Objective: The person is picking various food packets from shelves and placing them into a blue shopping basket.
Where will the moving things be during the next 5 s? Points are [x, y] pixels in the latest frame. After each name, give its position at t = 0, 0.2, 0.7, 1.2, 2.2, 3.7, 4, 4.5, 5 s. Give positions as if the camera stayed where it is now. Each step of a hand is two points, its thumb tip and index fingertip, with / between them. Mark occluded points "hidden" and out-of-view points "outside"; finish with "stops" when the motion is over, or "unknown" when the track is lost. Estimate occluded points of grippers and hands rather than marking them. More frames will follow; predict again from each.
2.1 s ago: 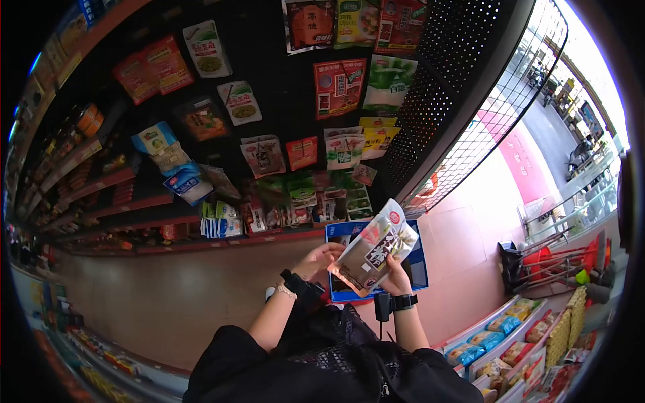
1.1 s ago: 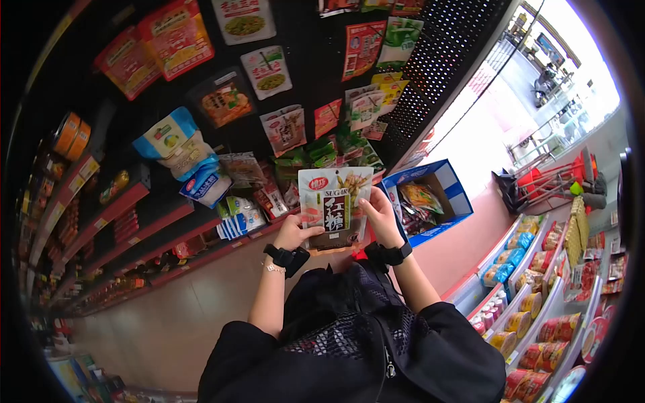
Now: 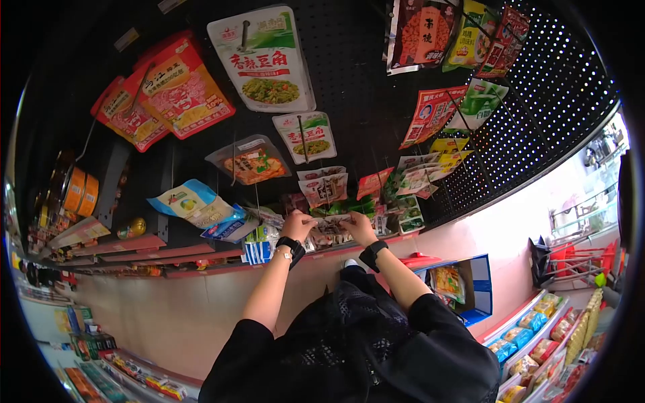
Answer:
brown sugar packet: [329, 228] [330, 223] [331, 214] [329, 191] stops
left hand: [316, 221]/[312, 218] [319, 209]/[315, 207] [322, 202]/[317, 201] [318, 182]/[314, 182] [320, 283]/[323, 285] [453, 300]/[451, 300] [446, 287]/[440, 282] [421, 280]/[420, 277] [455, 300]/[445, 285]
right hand: [341, 220]/[345, 216] [343, 209]/[347, 202] [346, 200]/[349, 195] [345, 183]/[344, 178] [415, 322]/[426, 315] [465, 322]/[462, 319] [473, 297]/[469, 295] [457, 289]/[451, 289] [463, 288]/[453, 290]

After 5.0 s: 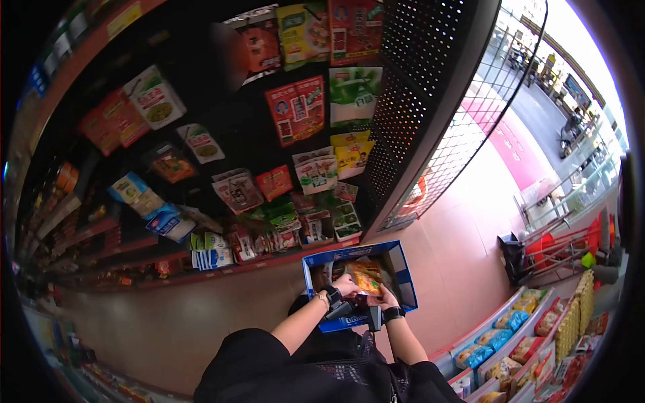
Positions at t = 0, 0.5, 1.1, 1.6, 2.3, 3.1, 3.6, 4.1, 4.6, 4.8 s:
clear packet of orange food: [367, 279] [375, 275] [251, 289] [181, 288] [174, 224] [173, 186] [171, 181] [176, 166] stops
left hand: [363, 288]/[355, 274] [340, 286]/[320, 262] [242, 302]/[246, 298] [175, 300]/[177, 294] [150, 223]/[148, 214] unknown
right hand: [384, 280]/[374, 284] [387, 281]/[384, 267] [253, 294]/[254, 285] [177, 291]/[178, 285] [170, 217]/[172, 217] [167, 183]/[169, 185] [170, 177]/[171, 178] [177, 163]/[178, 162] [208, 183]/[205, 180] [226, 199]/[223, 197]

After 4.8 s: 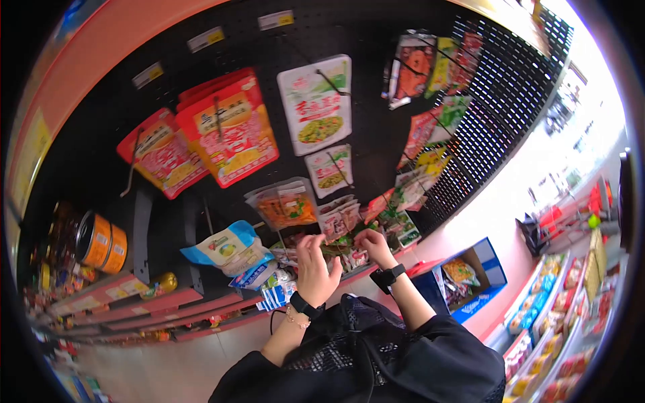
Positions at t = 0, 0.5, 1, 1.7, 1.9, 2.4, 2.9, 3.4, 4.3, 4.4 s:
clear packet of orange food: [461, 272] [461, 272] [461, 272] [461, 272] [461, 272] [459, 268] [487, 274] [463, 256] [328, 262] [318, 256]
left hand: [332, 255]/[318, 231] [384, 303]/[387, 295] [433, 292]/[432, 288] [462, 275]/[459, 278] [457, 275]/[455, 277] [452, 276]/[450, 278] [477, 280]/[474, 281] [459, 268]/[460, 263] [326, 283]/[292, 264] [317, 280]/[281, 261]
right hand: [362, 237]/[356, 235] [404, 288]/[397, 287] [465, 294]/[463, 290] [461, 277]/[458, 277] [456, 278]/[454, 278] [457, 274]/[454, 276] [494, 292]/[494, 292] [487, 280]/[486, 278] [358, 270]/[356, 265] [346, 264]/[348, 261]

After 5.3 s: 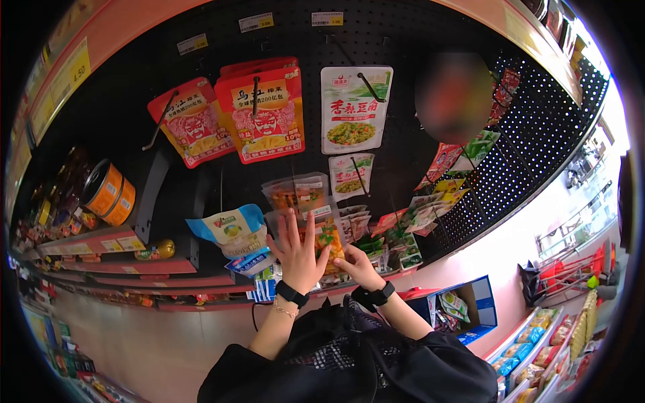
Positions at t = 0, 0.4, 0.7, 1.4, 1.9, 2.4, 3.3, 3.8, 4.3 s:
clear packet of orange food: [314, 238] [305, 213] [304, 207] [296, 203] stops
left hand: [326, 246]/[310, 212] [318, 229]/[307, 195] [319, 228]/[309, 193] [334, 241]/[326, 208] [409, 277]/[409, 270] [446, 319]/[445, 314] [444, 321]/[441, 318] [448, 310]/[445, 303] [442, 315]/[443, 304]
right hand: [335, 258]/[335, 254] [326, 237]/[326, 233] [331, 229]/[329, 226] [383, 262]/[378, 258] [428, 311]/[424, 307] [451, 352]/[451, 348] [478, 321]/[475, 318] [468, 311]/[467, 311] [460, 306]/[459, 305]

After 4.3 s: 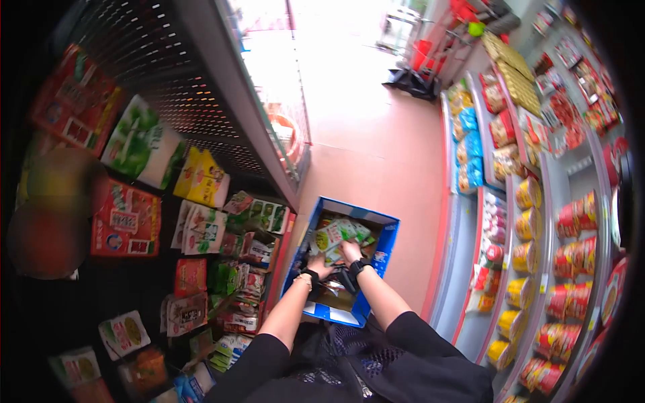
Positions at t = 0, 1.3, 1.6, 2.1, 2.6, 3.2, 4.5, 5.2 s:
bunch of green-and-white bean packets: [332, 238] [328, 271] [282, 314] [206, 362] [200, 390] [201, 395] [158, 374] [153, 361]
left hand: [333, 264]/[324, 251] [314, 283]/[307, 269] [278, 334]/[281, 323] [217, 389]/[214, 379] outside/[202, 400] outside/[194, 396] [157, 385]/[151, 374] [153, 371]/[146, 359]
right hand: [339, 238]/[338, 237] [341, 276]/[336, 264] [297, 323]/[286, 306] [242, 377]/[233, 369] [231, 394]/[229, 388] [224, 394]/[231, 391] [184, 373]/[193, 372] [177, 361]/[186, 360]

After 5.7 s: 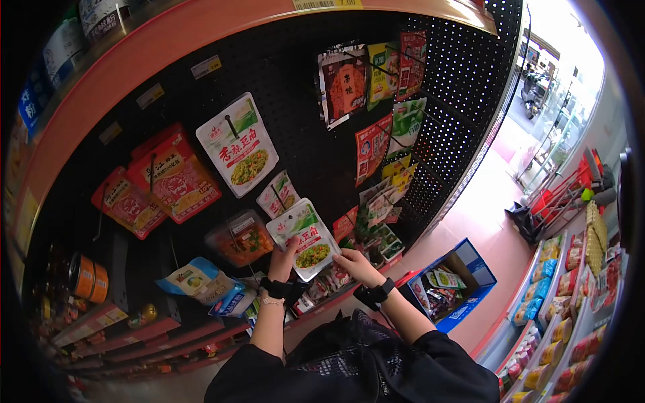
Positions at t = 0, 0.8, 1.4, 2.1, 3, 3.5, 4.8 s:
bunch of green-and-white bean packets: [303, 239] [287, 205] stops
left hand: [296, 235]/[295, 227] [282, 206]/[287, 208] [361, 254]/[353, 252] [363, 268]/[359, 272] [416, 299]/[422, 284] [416, 300]/[419, 286] [431, 299]/[430, 287]
right hand: [335, 252]/[333, 259] [419, 272]/[415, 273] [448, 315]/[454, 317] [455, 309]/[455, 314] [450, 284]/[455, 280] [429, 281]/[445, 271] [458, 277]/[457, 271]

